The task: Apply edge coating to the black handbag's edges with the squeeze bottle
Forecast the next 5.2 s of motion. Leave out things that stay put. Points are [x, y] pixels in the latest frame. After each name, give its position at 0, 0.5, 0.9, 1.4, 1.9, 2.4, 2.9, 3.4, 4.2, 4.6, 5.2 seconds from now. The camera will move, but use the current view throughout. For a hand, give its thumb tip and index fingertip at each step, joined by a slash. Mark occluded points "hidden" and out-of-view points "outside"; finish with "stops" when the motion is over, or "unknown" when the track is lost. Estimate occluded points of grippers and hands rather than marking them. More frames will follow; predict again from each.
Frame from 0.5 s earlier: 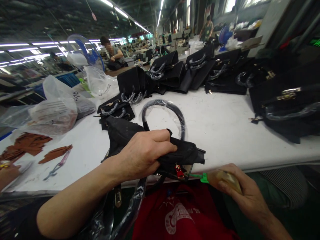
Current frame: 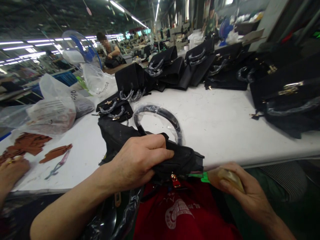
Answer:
black handbag with plastic-wrapped handles: [153, 153] [151, 165] [150, 167] stops
amber squeeze bottle with green nozzle: [224, 179] [224, 179] [224, 184] [220, 182] [227, 184] [221, 188] [224, 185] [223, 190] [227, 198] [223, 190] [223, 190]
left hand: [156, 157]/[173, 156] [153, 167]/[168, 166] [153, 170]/[168, 168] [150, 173]/[166, 172] [150, 173]/[165, 173] [151, 174]/[165, 173] [150, 176]/[164, 175] [153, 177]/[165, 174] [154, 178]/[164, 174] [151, 178]/[165, 173] [151, 174]/[167, 169]
right hand: [220, 178]/[218, 173] [220, 180]/[218, 175] [220, 182]/[218, 179] [217, 181]/[216, 181] [223, 181]/[223, 178] [221, 184]/[220, 182] [222, 183]/[222, 181] [220, 185]/[219, 183] [223, 190]/[221, 187] [221, 189]/[218, 184] [218, 186]/[214, 183]

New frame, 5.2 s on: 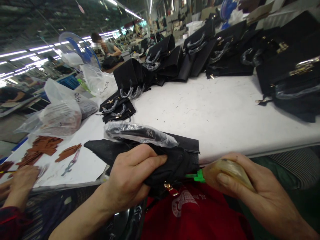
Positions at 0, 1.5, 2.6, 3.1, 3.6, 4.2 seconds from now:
black handbag with plastic-wrapped handles: [150, 160] [154, 163] [155, 163] [154, 161] [154, 162] [149, 134]
amber squeeze bottle with green nozzle: [225, 177] [219, 178] [221, 179] [224, 168] [225, 174] [237, 160]
left hand: [152, 165]/[167, 160] [156, 161]/[162, 164] [157, 166]/[165, 165] [155, 166]/[163, 164] [155, 168]/[164, 164] [151, 119]/[154, 126]
right hand: [220, 174]/[216, 171] [213, 179]/[205, 168] [212, 186]/[204, 171] [217, 170]/[215, 164] [218, 179]/[213, 167] [237, 152]/[233, 149]

